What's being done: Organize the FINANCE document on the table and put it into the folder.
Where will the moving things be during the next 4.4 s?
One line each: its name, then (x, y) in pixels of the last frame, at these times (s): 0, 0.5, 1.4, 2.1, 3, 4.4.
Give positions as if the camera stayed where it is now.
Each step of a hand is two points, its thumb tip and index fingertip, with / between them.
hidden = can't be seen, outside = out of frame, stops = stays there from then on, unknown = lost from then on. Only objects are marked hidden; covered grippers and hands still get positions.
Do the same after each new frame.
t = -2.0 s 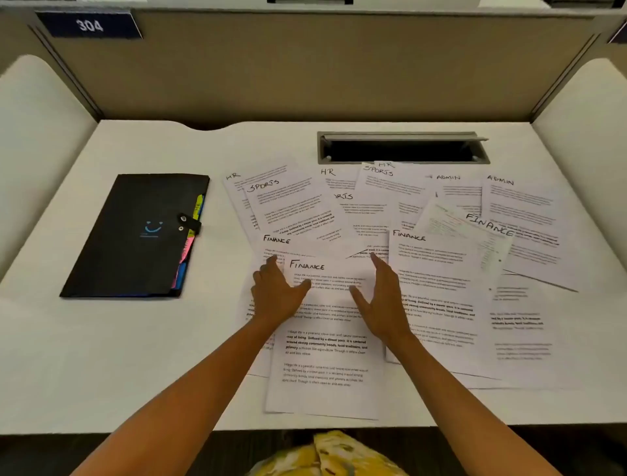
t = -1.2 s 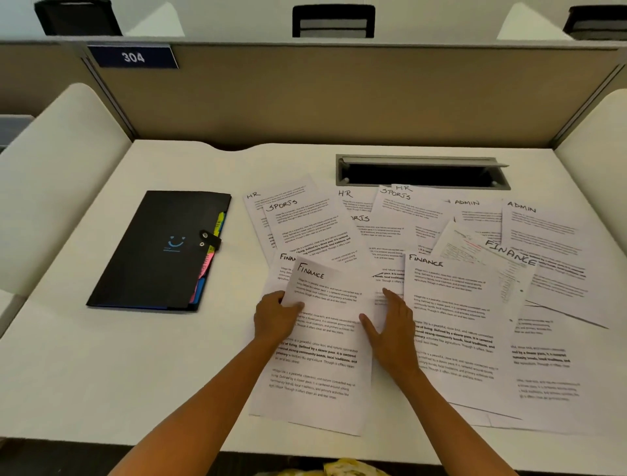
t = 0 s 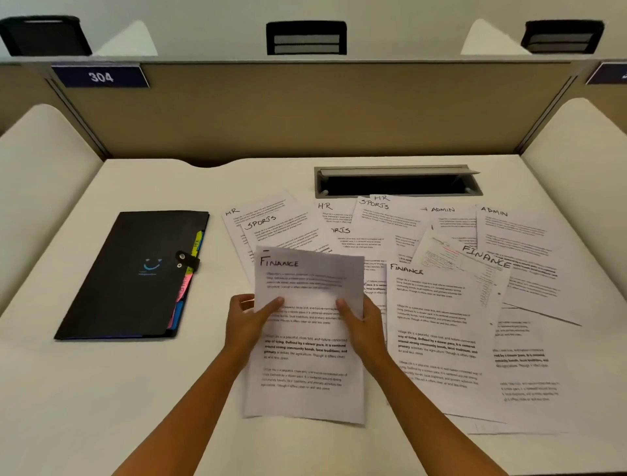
FINANCE text sheet: (307, 334) (340, 307) (333, 315) hidden hidden hidden
FINANCE text sheet: (441, 336) (441, 336) (453, 321) (354, 313) (343, 313) hidden
FINANCE papers with diagram page: (468, 270) (468, 270) (468, 270) (468, 270) (452, 288) (339, 299)
left hand: (282, 300)/(259, 298) (320, 303)/(316, 291) (313, 306)/(306, 294) (322, 302)/(316, 289) (310, 303)/(304, 288) (318, 288)/(313, 274)
right hand: (340, 300)/(342, 289) (416, 307)/(457, 299) (497, 322)/(496, 325) (384, 298)/(383, 299) (479, 310)/(478, 309) (361, 289)/(360, 285)

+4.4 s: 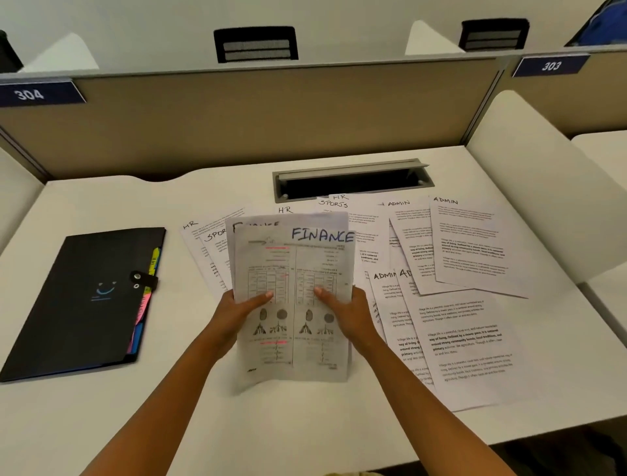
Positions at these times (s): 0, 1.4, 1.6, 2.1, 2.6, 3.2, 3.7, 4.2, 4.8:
FINANCE papers with diagram page: (294, 302) (255, 266) (229, 268) (229, 267) (248, 267) (246, 269) (230, 259) (245, 262) (313, 258)
SPORTS text sheet: (358, 231) (358, 231) (358, 231) (358, 231) (348, 239) (345, 218) (356, 181) (307, 261) hidden
SPORTS text sheet: (333, 260) (333, 260) (333, 260) (306, 272) (308, 286) (308, 286) (308, 286) hidden hidden
left hand: (275, 293)/(271, 281) (249, 268)/(245, 269) (218, 269)/(212, 270) (218, 280)/(211, 282) (228, 283)/(222, 283) (223, 288)/(217, 289) (214, 284)/(207, 287) (230, 286)/(223, 285) (282, 275)/(275, 274)
right hand: (318, 290)/(318, 285) (311, 285)/(316, 271) (337, 278)/(363, 262) (307, 291)/(331, 256) (349, 258)/(398, 248) (375, 221)/(381, 223) (386, 202)/(385, 210) (323, 267)/(329, 263) (404, 265)/(438, 252)

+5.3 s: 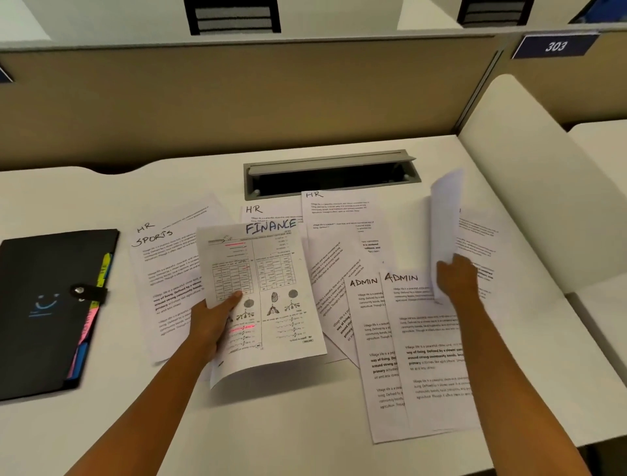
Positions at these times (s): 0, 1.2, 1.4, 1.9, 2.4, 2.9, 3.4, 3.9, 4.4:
FINANCE papers with diagram page: (261, 299) (223, 318) (222, 318) (213, 326) (241, 325) (227, 272) (248, 286) (231, 301) (204, 292)
SPORTS text sheet: (338, 285) (338, 285) (347, 271) (365, 263) (369, 268) stops
ADMIN text sheet: (480, 250) (466, 281) (466, 281) (466, 281) (466, 281) (466, 281) (466, 281) (466, 281) hidden
ADMIN text sheet: (447, 234) (413, 257) stops
ADMIN text sheet: (374, 353) (400, 343) (406, 326) stops
HR text sheet: hidden (336, 314) (331, 309) (336, 281) (346, 287) stops
left hand: (241, 292)/(235, 288) (199, 315)/(192, 312) (199, 316)/(191, 313) (187, 323)/(181, 320) (208, 323)/(203, 317) (199, 291)/(186, 271) (217, 308)/(205, 292) (191, 308)/(190, 307) (52, 318)/(52, 307)
right hand: (447, 264)/(452, 261) (365, 295)/(407, 270) (323, 298)/(349, 269) (339, 300)/(358, 273) (329, 277)/(341, 267) (253, 281)/(252, 266) (267, 298)/(269, 276) (256, 289)/(253, 280) (214, 281)/(219, 274)

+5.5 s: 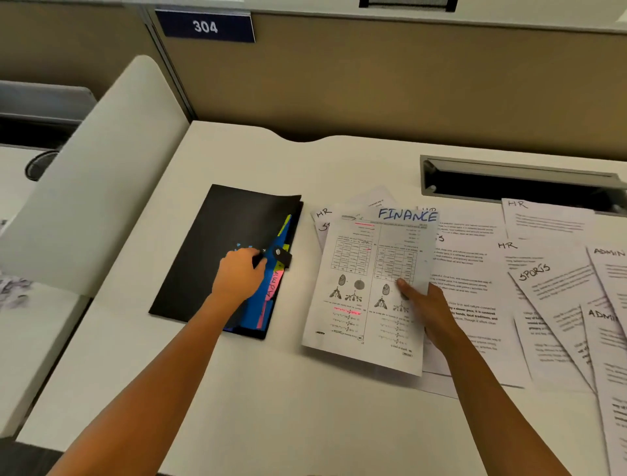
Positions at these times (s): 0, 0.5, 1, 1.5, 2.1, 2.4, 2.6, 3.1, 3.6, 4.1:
FINANCE papers with diagram page: (372, 289) (372, 293) (354, 301) (346, 299) stops
left hand: (262, 257)/(259, 257) (239, 241)/(239, 240) (243, 242)/(240, 240) (247, 244)/(243, 242) (255, 246)/(248, 239) (246, 257)/(245, 239) (241, 251)/(236, 234) (234, 248)/(230, 232) (248, 260)/(247, 245) (250, 260)/(250, 248)
right hand: (399, 280)/(399, 274) (397, 281)/(397, 279) (379, 287)/(383, 284) (306, 283)/(316, 266) (239, 296)/(243, 273) (253, 289)/(241, 273) (292, 270)/(283, 252) (300, 272)/(302, 256) (313, 254)/(327, 228) (363, 277)/(371, 232)

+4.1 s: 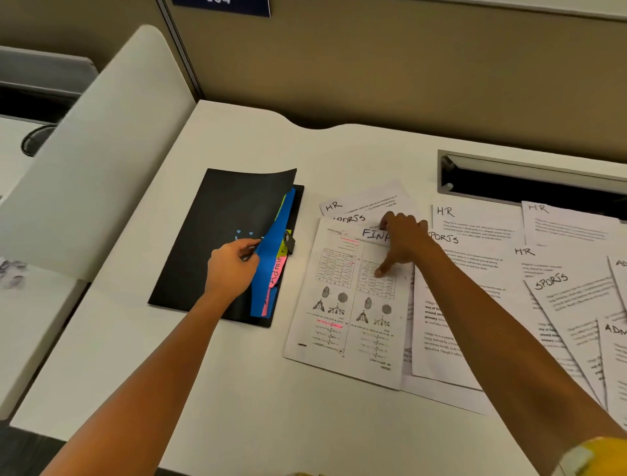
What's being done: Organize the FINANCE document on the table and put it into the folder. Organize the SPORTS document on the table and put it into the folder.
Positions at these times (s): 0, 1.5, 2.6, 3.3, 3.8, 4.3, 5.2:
black smiley folder: (229, 243) (228, 241) (221, 255) (244, 259) (243, 257) (234, 252) (225, 251)
FINANCE papers with diagram page: (353, 299) (332, 326) (304, 263) (276, 282) (265, 308) hidden hidden
left hand: (255, 253)/(255, 240) (250, 250)/(246, 238) (243, 261)/(247, 245) (275, 262)/(269, 247) (272, 258)/(270, 243) (272, 262)/(265, 253) (352, 274)/(340, 248)
right hand: (372, 277)/(383, 229) (360, 275)/(357, 277) (342, 216)/(341, 229) (295, 252)/(297, 263) (275, 253)/(272, 257) (298, 261)/(298, 245) (450, 312)/(456, 297)

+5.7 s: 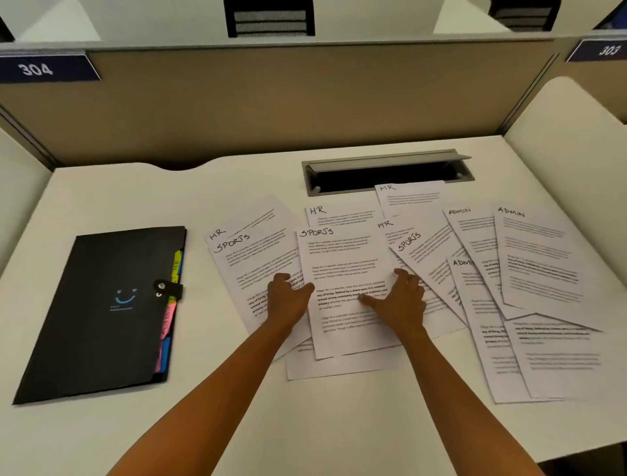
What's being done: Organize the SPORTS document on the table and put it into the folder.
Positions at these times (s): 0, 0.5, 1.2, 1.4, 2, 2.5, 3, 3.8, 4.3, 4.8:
SPORTS text sheet: (351, 290) (357, 279) (350, 252) (347, 253) (293, 331) (317, 310) (305, 325) (270, 321) hidden hidden
SPORTS text sheet: (266, 285) (266, 285) (271, 288) (275, 287) (298, 300) (313, 286) (302, 304) (267, 301) (229, 285) (252, 247)
SPORTS text sheet: (433, 260) (433, 260) (433, 260) (433, 260) (433, 260) (433, 260) (435, 257) (380, 289) (282, 320) (277, 319)
SPORTS text sheet: hidden hidden (339, 354) (339, 354) (339, 354) (339, 354) (339, 354) (339, 354) (339, 354) (342, 306)
left hand: (314, 284)/(290, 275) (330, 270)/(335, 271) (274, 289)/(234, 295) (264, 290)/(257, 290) (261, 290)/(264, 292) (295, 290)/(285, 277) (286, 306)/(278, 294) (245, 306)/(237, 292) (232, 297)/(238, 292) (231, 308)/(231, 295)
right hand: (359, 296)/(396, 273) (382, 281)/(393, 269) (390, 254)/(388, 253) (388, 256)/(387, 251) (336, 286)/(337, 278) (399, 277)/(400, 269) (424, 278)/(442, 260) (356, 241)/(358, 235) (238, 298)/(237, 289) (336, 308)/(373, 280)

